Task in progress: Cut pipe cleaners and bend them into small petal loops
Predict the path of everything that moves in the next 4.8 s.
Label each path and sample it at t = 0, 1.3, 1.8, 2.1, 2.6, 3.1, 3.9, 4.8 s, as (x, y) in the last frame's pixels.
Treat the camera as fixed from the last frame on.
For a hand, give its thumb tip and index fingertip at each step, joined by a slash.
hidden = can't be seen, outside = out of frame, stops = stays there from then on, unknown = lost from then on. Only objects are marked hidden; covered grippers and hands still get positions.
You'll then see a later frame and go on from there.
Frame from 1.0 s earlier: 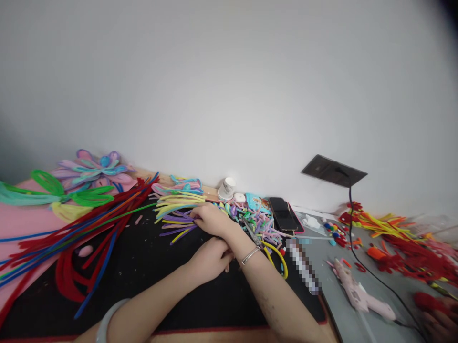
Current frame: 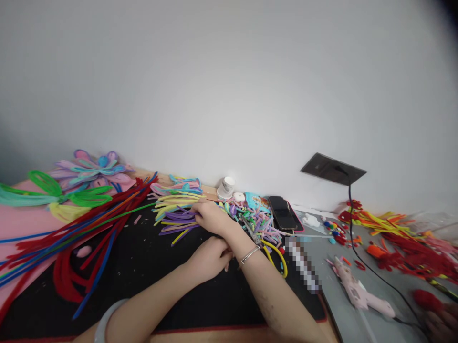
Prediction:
pair of purple pipe cleaners: hidden (225, 241) (224, 241) (226, 241) (225, 239) (225, 236) (222, 228) (226, 228)
left hand: (229, 252)/(232, 264) (230, 227)/(226, 235) (229, 227)/(224, 236) (230, 230)/(225, 237) (229, 227)/(222, 236) (226, 223)/(221, 231) (221, 214)/(216, 207) (225, 220)/(226, 216)
right hand: (198, 214)/(192, 216) (224, 242)/(226, 241) (225, 241)/(229, 237) (227, 241)/(229, 240) (226, 238)/(223, 246) (226, 240)/(220, 252) (229, 236)/(224, 246) (232, 233)/(231, 242)

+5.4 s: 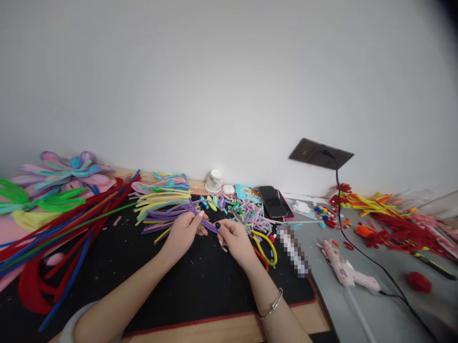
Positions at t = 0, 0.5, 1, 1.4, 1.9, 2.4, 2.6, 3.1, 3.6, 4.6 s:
pair of purple pipe cleaners: (208, 224) (205, 225) (215, 236) (214, 242) (220, 230) (220, 226) (221, 225) (221, 222) (220, 229) (218, 224)
left hand: (207, 212)/(208, 219) (206, 212)/(205, 221) (215, 236)/(210, 252) (218, 244)/(206, 258) (220, 234)/(218, 236) (214, 229)/(214, 241) (213, 228)/(214, 240) (215, 222)/(216, 226) (219, 229)/(214, 244) (215, 224)/(213, 235)
right hand: (217, 224)/(213, 230) (217, 233)/(210, 228) (219, 230)/(220, 231) (217, 233)/(221, 234) (226, 223)/(228, 218) (228, 220)/(230, 220) (228, 220)/(230, 221) (229, 219)/(231, 219) (222, 228)/(221, 228) (224, 223)/(225, 226)

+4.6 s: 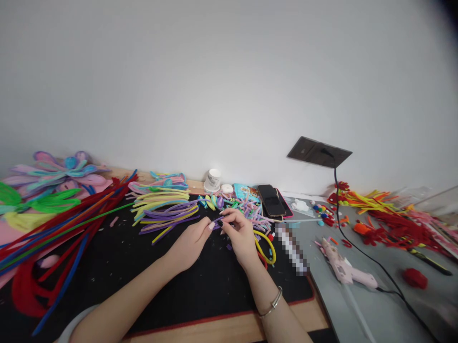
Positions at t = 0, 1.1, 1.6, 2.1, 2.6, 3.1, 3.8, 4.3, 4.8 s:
pair of purple pipe cleaners: (217, 223) (217, 221) (218, 233) (215, 221) (213, 219) (212, 220) (213, 226) (215, 222) (210, 222)
left hand: (213, 223)/(212, 235) (213, 223)/(211, 235) (217, 229)/(213, 245) (212, 219)/(215, 218) (207, 215)/(208, 210) (206, 215)/(208, 211) (212, 221)/(213, 221) (218, 227)/(223, 217) (215, 224)/(224, 223)
right hand: (222, 222)/(223, 225) (224, 219)/(224, 218) (217, 226)/(222, 227) (223, 220)/(226, 221) (223, 221)/(225, 222) (223, 222)/(225, 223) (215, 227)/(211, 235) (219, 222)/(221, 235) (211, 226)/(217, 241)

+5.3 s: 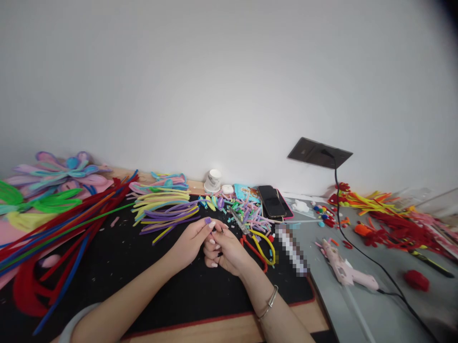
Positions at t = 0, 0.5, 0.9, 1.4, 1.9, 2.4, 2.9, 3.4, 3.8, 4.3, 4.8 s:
pair of purple pipe cleaners: (208, 221) (198, 220) (217, 232) (211, 234) (207, 227) (205, 224) (202, 223) (192, 214) (190, 214) (197, 215) (200, 216)
single purple pipe cleaner: hidden hidden hidden hidden hidden hidden (184, 193) (210, 182) (205, 212) (207, 215) (207, 217)
short yellow pipe cleaner: hidden hidden hidden hidden hidden (167, 203) (178, 205) stops
left hand: (215, 222)/(226, 226) (199, 211)/(204, 223) (218, 235)/(212, 246) (216, 235)/(208, 246) (212, 228)/(203, 242) (210, 225)/(201, 239) (208, 222)/(200, 237) (192, 205)/(200, 220) (192, 207)/(198, 215) (199, 209)/(203, 218) (203, 217)/(201, 229)
right hand: (210, 230)/(213, 241) (216, 223)/(212, 235) (196, 211)/(190, 211) (173, 216)/(171, 216) (179, 208)/(171, 210) (183, 209)/(172, 203) (187, 203)/(179, 200) (213, 187)/(205, 194) (216, 214)/(213, 218) (215, 215)/(211, 221) (215, 218)/(212, 219)

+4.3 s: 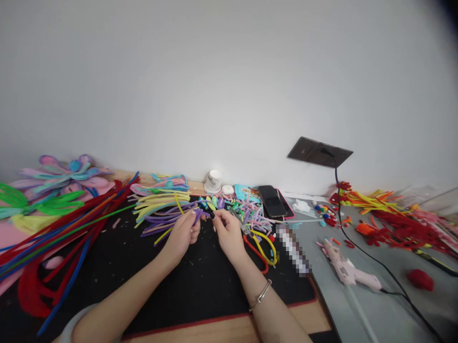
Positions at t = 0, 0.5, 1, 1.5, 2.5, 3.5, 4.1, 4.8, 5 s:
pair of purple pipe cleaners: (198, 215) (201, 216) (202, 220) (201, 220) (214, 230) (214, 226) (213, 223) stops
single purple pipe cleaner: (207, 215) (208, 217) (206, 218) (207, 217) (219, 215) (219, 218) (218, 215) (220, 217) (221, 217)
left hand: (199, 209)/(203, 219) (203, 217)/(201, 229) (202, 214)/(199, 230) (202, 213)/(199, 228) (211, 232)/(207, 243) (214, 230)/(209, 239) (213, 226)/(210, 238) (212, 224)/(206, 238) (212, 224)/(206, 238)
right hand: (215, 216)/(211, 221) (215, 218)/(212, 220) (212, 221)/(209, 217) (215, 215)/(215, 216) (216, 218)/(217, 220) (223, 211)/(226, 215) (225, 210)/(228, 214) (227, 208)/(230, 211) (228, 207)/(230, 212)

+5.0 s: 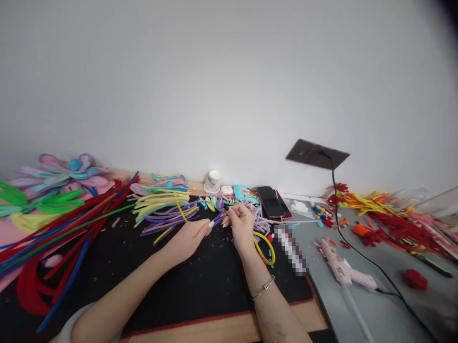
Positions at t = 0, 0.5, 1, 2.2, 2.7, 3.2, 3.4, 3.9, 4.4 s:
right hand: (227, 207)/(229, 212) (225, 209)/(227, 209) (226, 207)/(229, 211) (220, 217)/(219, 214) (215, 222)/(210, 219) (213, 221)/(214, 224) (214, 222)/(215, 226) (214, 222)/(221, 229) (215, 218)/(218, 226)

